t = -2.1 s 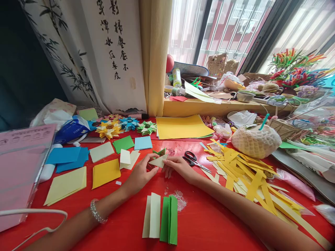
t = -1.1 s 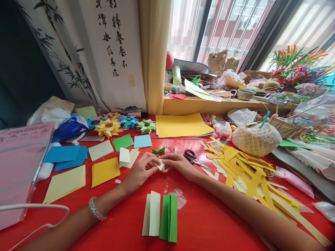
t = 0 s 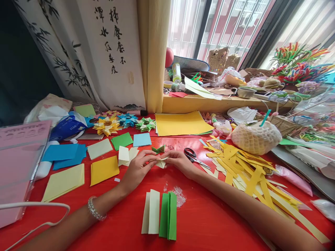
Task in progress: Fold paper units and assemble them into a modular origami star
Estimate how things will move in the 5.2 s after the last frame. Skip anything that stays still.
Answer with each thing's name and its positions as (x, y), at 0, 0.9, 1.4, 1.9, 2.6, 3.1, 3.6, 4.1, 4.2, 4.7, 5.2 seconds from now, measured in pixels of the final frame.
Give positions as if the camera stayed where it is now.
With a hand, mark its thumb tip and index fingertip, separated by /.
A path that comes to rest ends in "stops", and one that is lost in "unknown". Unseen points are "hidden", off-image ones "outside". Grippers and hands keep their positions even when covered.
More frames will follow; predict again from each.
small cream folded origami unit: (161, 162) (159, 161) (160, 160) (160, 162) (159, 165) (161, 162) (157, 161) (158, 162) (158, 162) (159, 163) (159, 169)
left hand: (157, 161)/(161, 159) (152, 160)/(157, 160) (154, 161)/(158, 160) (158, 162)/(159, 166) (158, 163)/(157, 160) (158, 163)/(159, 158) (158, 161)/(157, 163) (157, 160)/(153, 167) (158, 160)/(154, 167) (159, 159)/(155, 166) (159, 163)/(157, 171)
right hand: (165, 159)/(161, 159) (163, 163)/(160, 161) (163, 162)/(162, 161) (163, 161)/(164, 163) (163, 162)/(164, 162) (163, 160)/(162, 161) (160, 164)/(162, 165) (160, 165)/(162, 171) (160, 166)/(162, 172) (162, 164)/(164, 171) (161, 174)/(163, 181)

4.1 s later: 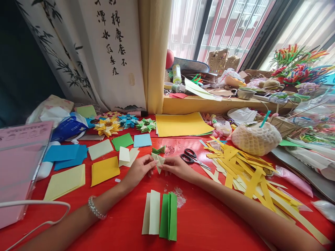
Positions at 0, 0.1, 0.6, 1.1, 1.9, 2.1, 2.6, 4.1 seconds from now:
small cream folded origami unit: (159, 162) (159, 163) (159, 164) (160, 170) (160, 162) (160, 163) (156, 161) (159, 163)
left hand: (158, 160)/(154, 167) (159, 160)/(155, 167) (159, 160)/(155, 167) (159, 163)/(158, 172) (159, 164)/(165, 154) (160, 164)/(164, 157) (158, 159)/(156, 161) (159, 161)/(155, 169)
right hand: (161, 166)/(163, 172) (161, 166)/(163, 173) (162, 164)/(164, 172) (162, 175)/(163, 181) (162, 166)/(160, 173) (162, 165)/(159, 171) (158, 171)/(158, 171) (162, 165)/(165, 172)

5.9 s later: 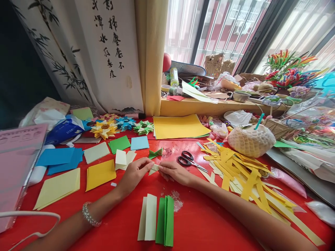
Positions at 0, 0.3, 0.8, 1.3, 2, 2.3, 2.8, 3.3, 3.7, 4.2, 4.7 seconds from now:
small cream folded origami unit: (154, 169) (156, 168) (154, 170) (153, 175) (156, 162) (158, 158) (148, 168) (148, 168) hidden hidden hidden
creased cream paper square: (121, 158) (121, 158) (121, 158) (121, 158) (121, 158) (121, 158) (121, 158) (121, 150) (162, 156) (158, 162) (160, 164)
left hand: (153, 163)/(154, 169) (156, 166)/(154, 173) (154, 164)/(152, 173) (155, 166)/(152, 174) (153, 161)/(152, 170) (144, 153)/(146, 158) (128, 157)/(125, 146) (119, 159)/(121, 150) (161, 167)/(166, 166) (153, 155)/(153, 151) (154, 163)/(158, 162)
right hand: (160, 167)/(166, 177) (159, 167)/(162, 177) (158, 169)/(161, 178) (157, 177)/(162, 183) (163, 160)/(168, 169) (165, 155)/(171, 165) (163, 157)/(165, 175) (157, 170)/(150, 169) (165, 159)/(160, 149) (166, 155)/(158, 153) (167, 154)/(161, 157)

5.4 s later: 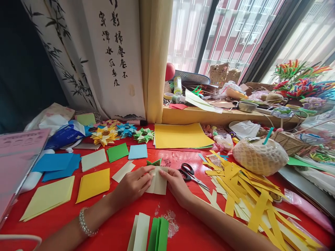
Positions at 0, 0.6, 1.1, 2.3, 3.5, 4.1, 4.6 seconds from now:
creased cream paper square: (157, 180) (158, 180) (158, 181) (156, 177) (161, 173) (156, 181) (156, 182)
left hand: (149, 178)/(151, 181) (150, 180)/(152, 184) (150, 181)/(152, 182) (152, 170)/(151, 165) (155, 173)/(153, 177) (152, 169)/(150, 176) (150, 168)/(152, 175)

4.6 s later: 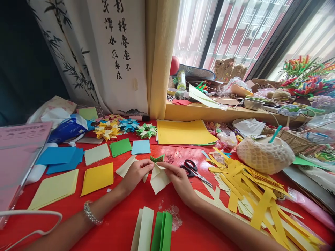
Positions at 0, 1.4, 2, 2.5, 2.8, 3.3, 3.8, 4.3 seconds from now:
left hand: (154, 164)/(156, 171) (154, 164)/(154, 171) (156, 165)/(158, 168) (156, 165)/(157, 172) (156, 165)/(158, 166) (155, 166)/(158, 166) (155, 164)/(158, 163) (155, 164)/(158, 169)
right hand: (167, 168)/(157, 164) (162, 169)/(157, 166) (168, 164)/(161, 170) (160, 174)/(158, 169) (161, 173)/(159, 167) (165, 169)/(160, 169) stops

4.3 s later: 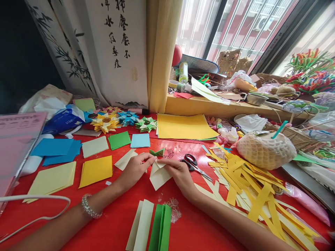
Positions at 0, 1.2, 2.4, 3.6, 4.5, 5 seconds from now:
creased cream paper square: (159, 174) (156, 176) (164, 158) (164, 158) (160, 166) (160, 168)
left hand: (155, 157)/(157, 163) (156, 159)/(154, 169) (156, 158)/(156, 161) (158, 161)/(160, 160) (156, 157)/(159, 160) (155, 154)/(156, 163)
right hand: (166, 164)/(158, 161) (161, 164)/(160, 175) (167, 159)/(165, 153) (163, 161)/(161, 159) (167, 160)/(161, 154) (166, 162)/(159, 157)

